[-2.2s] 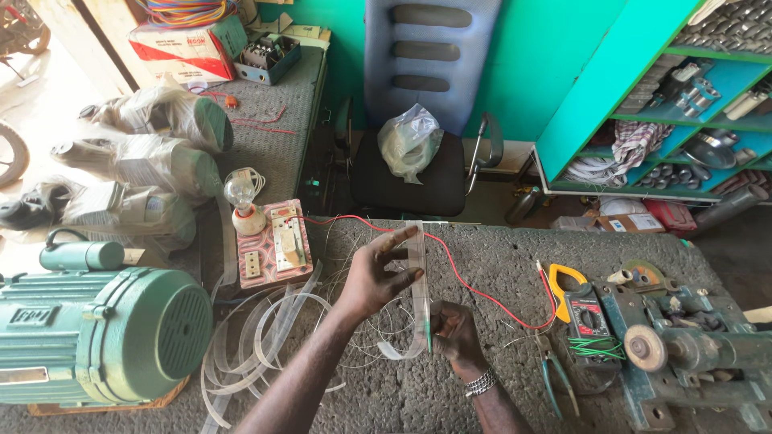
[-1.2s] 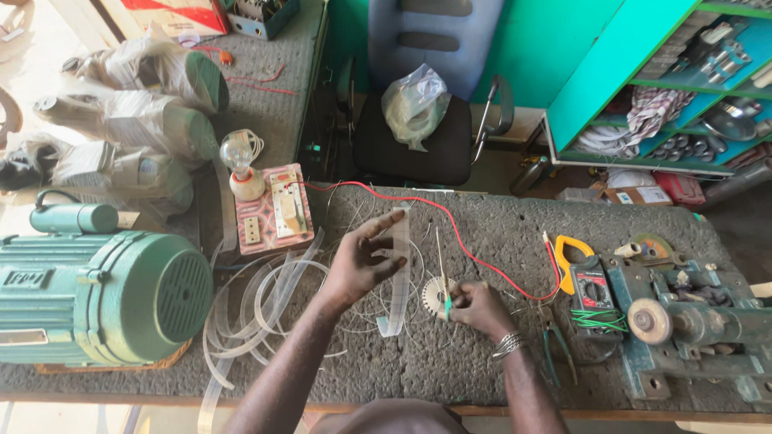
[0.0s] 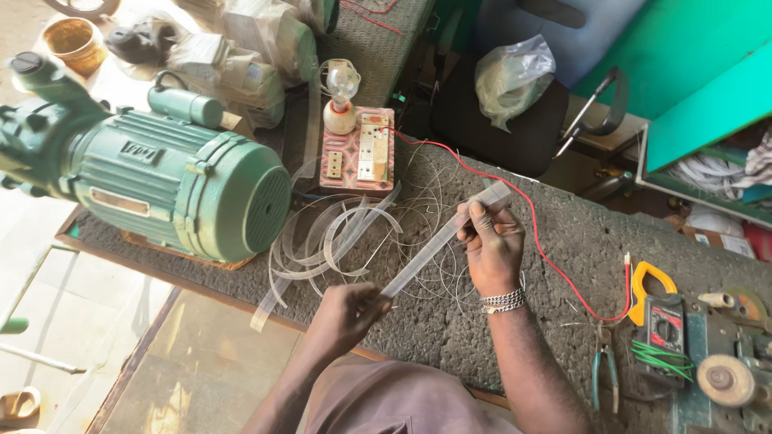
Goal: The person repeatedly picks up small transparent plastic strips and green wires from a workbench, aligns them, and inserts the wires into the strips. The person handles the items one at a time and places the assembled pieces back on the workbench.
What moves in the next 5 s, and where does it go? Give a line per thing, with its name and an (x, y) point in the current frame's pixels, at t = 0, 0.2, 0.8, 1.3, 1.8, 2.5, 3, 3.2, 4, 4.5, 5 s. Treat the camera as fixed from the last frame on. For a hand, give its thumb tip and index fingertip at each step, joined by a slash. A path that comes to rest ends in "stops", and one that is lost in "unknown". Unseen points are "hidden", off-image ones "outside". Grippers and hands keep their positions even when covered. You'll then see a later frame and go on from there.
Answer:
translucent plastic strip: (439, 241) (426, 267) (454, 290) (445, 289) (450, 285) (475, 261) (485, 270) (484, 269) (488, 258) stops
left hand: (391, 304)/(391, 295) (415, 270)/(413, 240) (475, 261)/(477, 259) (473, 255)/(473, 255) (483, 254)/(480, 250) (485, 237)/(484, 226) (487, 244)/(491, 236) (486, 247)/(488, 239) (481, 238)/(487, 234) (492, 241)/(496, 236) (497, 245)/(498, 236)
right hand: (474, 207)/(471, 206) (456, 238)/(452, 236) (487, 265)/(491, 259) (486, 264)/(488, 256) (485, 261)/(484, 256) (487, 246)/(495, 230) (495, 248)/(500, 240) (496, 251)/(501, 244) (521, 248)/(520, 248) (505, 247)/(510, 244) (504, 244)/(509, 238)

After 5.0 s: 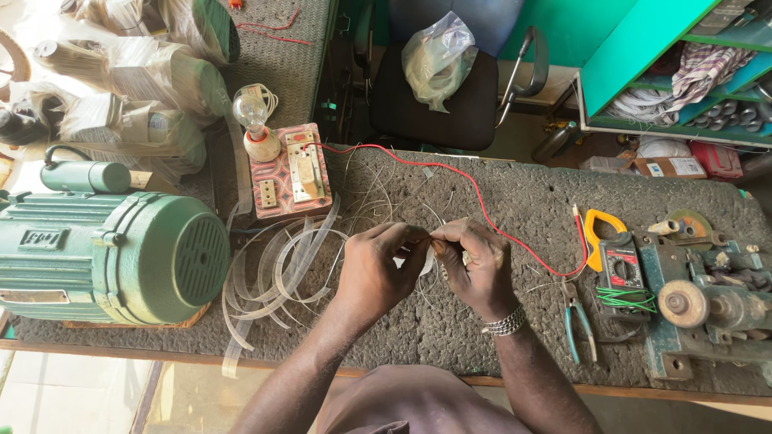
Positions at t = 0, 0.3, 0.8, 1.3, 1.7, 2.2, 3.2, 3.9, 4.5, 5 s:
translucent plastic strip: (426, 258) (422, 264) (367, 252) (430, 257) (423, 269) (422, 273) (414, 274) (410, 255) (416, 245) (422, 253)
left hand: (424, 244)/(424, 236) (386, 225)/(384, 220) (351, 175)/(350, 148) (429, 255)/(418, 209) (419, 239)/(421, 229) (415, 237)/(418, 240) (417, 248)/(413, 242) (407, 233)/(404, 227) (413, 244)/(412, 235) (414, 251)/(417, 245)
right hand: (432, 242)/(436, 234) (468, 233)/(469, 232) (412, 331)/(411, 328) (446, 218)/(448, 208) (432, 240)/(431, 232) (428, 243)/(430, 237) (423, 252)/(423, 243) (425, 234)/(443, 208) (424, 245)/(426, 237) (431, 252)/(436, 250)

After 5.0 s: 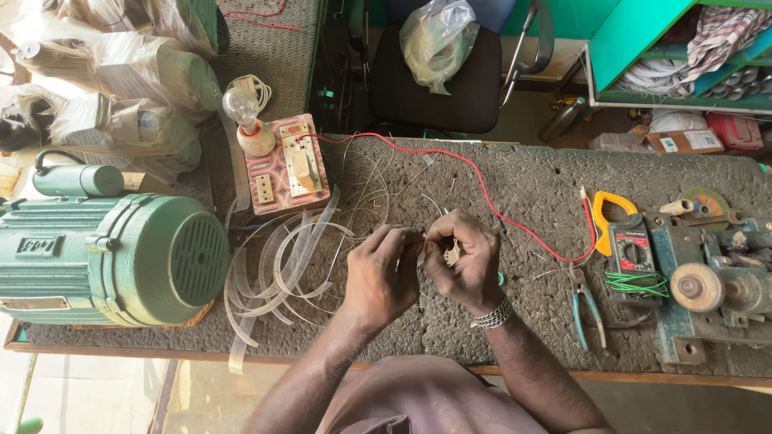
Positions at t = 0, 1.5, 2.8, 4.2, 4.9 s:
translucent plastic strip: (422, 247) (445, 237) (409, 252) stops
translucent plastic strip: (312, 239) (312, 239) (413, 269) (405, 289) (404, 262)
left hand: (414, 246)/(416, 240) (433, 282)/(423, 241) (403, 234)/(401, 212) (410, 241)/(410, 235) (405, 209)/(406, 211)
right hand: (431, 246)/(437, 243) (482, 187)/(479, 193) (402, 244)/(396, 252) (421, 242)/(419, 233) (436, 231)/(434, 209)

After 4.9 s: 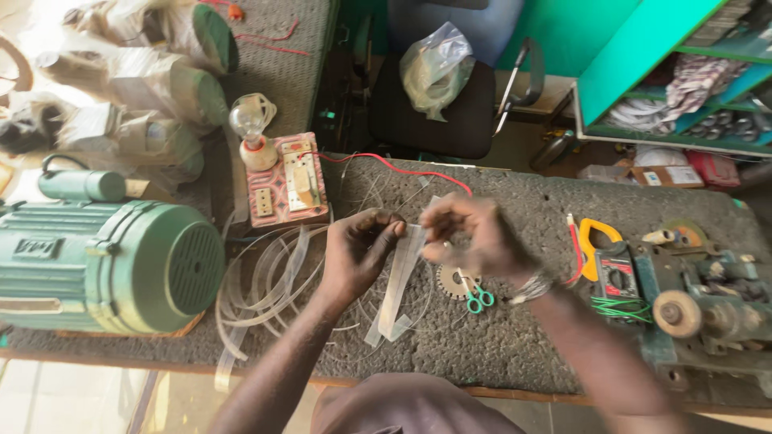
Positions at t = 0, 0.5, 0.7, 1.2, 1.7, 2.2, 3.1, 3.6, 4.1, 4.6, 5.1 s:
translucent plastic strip: (399, 277) (401, 255) (412, 261) (412, 287) (394, 302) (407, 293) (368, 228) (414, 266) (410, 262) (405, 261) (399, 245)
left hand: (401, 227)/(402, 229) (401, 225)/(401, 212) (406, 236)/(405, 227) (409, 245)/(411, 241) (402, 240)/(404, 235) (410, 242)/(407, 236) (362, 198)/(326, 148) (413, 239)/(411, 215) (403, 234)/(406, 236) (405, 239)/(402, 236) (394, 227)/(396, 223)
right hand: (430, 249)/(429, 228) (414, 233)/(418, 217) (418, 234)/(418, 223) (421, 249)/(426, 245) (422, 242)/(425, 240) (418, 239)/(423, 235) (404, 294)/(403, 285) (425, 229)/(427, 222) (417, 240)/(418, 234) (413, 245)/(412, 237) (427, 243)/(427, 225)

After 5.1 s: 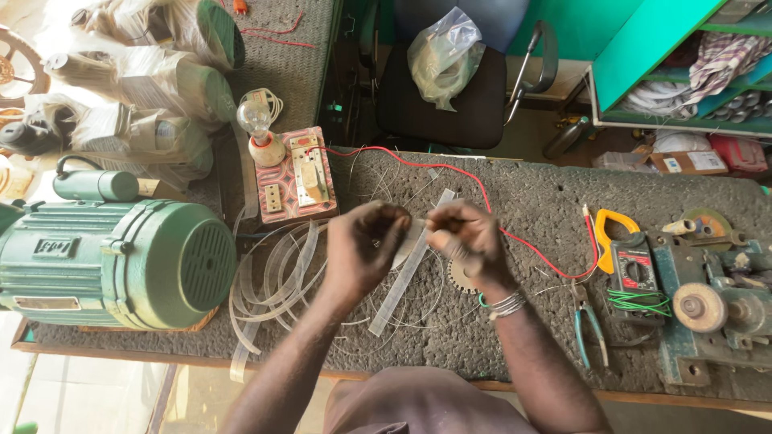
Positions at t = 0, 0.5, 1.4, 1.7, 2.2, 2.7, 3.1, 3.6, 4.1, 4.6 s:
translucent plastic strip: (408, 241) (410, 253) (402, 244) (418, 253) (418, 254) (415, 260) (410, 266) (456, 236) (428, 266) (417, 262)
translucent plastic strip: (303, 256) (303, 256) (303, 256) (303, 256) (303, 256) (303, 256) (303, 256) (303, 256) (303, 256) (358, 284)
left hand: (403, 223)/(404, 219) (401, 229)/(403, 217) (400, 239)/(398, 233) (413, 244)/(411, 237) (415, 245)/(416, 233) (416, 250)/(416, 241) (415, 257)/(409, 249) (439, 296)/(436, 267) (329, 262)/(316, 229) (401, 262)/(386, 241)
right hand: (436, 238)/(436, 220) (416, 232)/(428, 207) (448, 228)/(448, 230) (430, 245)/(431, 241) (424, 247)/(426, 239) (425, 243)/(429, 240) (423, 244)/(429, 245) (508, 166)/(503, 169) (441, 189)/(450, 176) (412, 219)/(405, 217)

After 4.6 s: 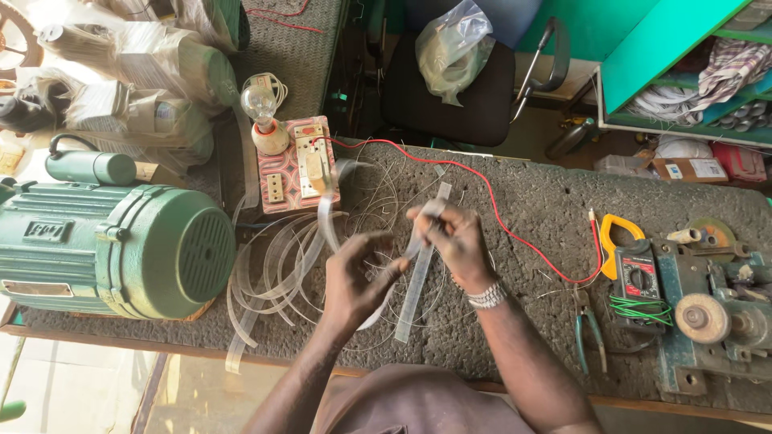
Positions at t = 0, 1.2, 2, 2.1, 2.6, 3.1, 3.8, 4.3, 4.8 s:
translucent plastic strip: (423, 263) (352, 194) (427, 250) (416, 247) (424, 250) stops
translucent plastic strip: (362, 283) (254, 337) (305, 340) (329, 332) (333, 337) (425, 242) (425, 285) stops
left hand: (407, 263)/(392, 239) (192, 299)/(190, 297) (415, 273)/(409, 252) (422, 277)/(417, 245) (417, 282)/(428, 256) (417, 250)/(408, 243) (425, 251)/(426, 247) (420, 254)/(422, 256) (419, 260)/(418, 258)
right hand: (419, 218)/(412, 215) (336, 196)/(358, 160) (430, 270)/(431, 270) (428, 273)/(428, 267) (463, 248)/(466, 235) (440, 241)/(442, 234) (441, 256)/(440, 238) (438, 262)/(438, 256) (431, 262)/(430, 257)

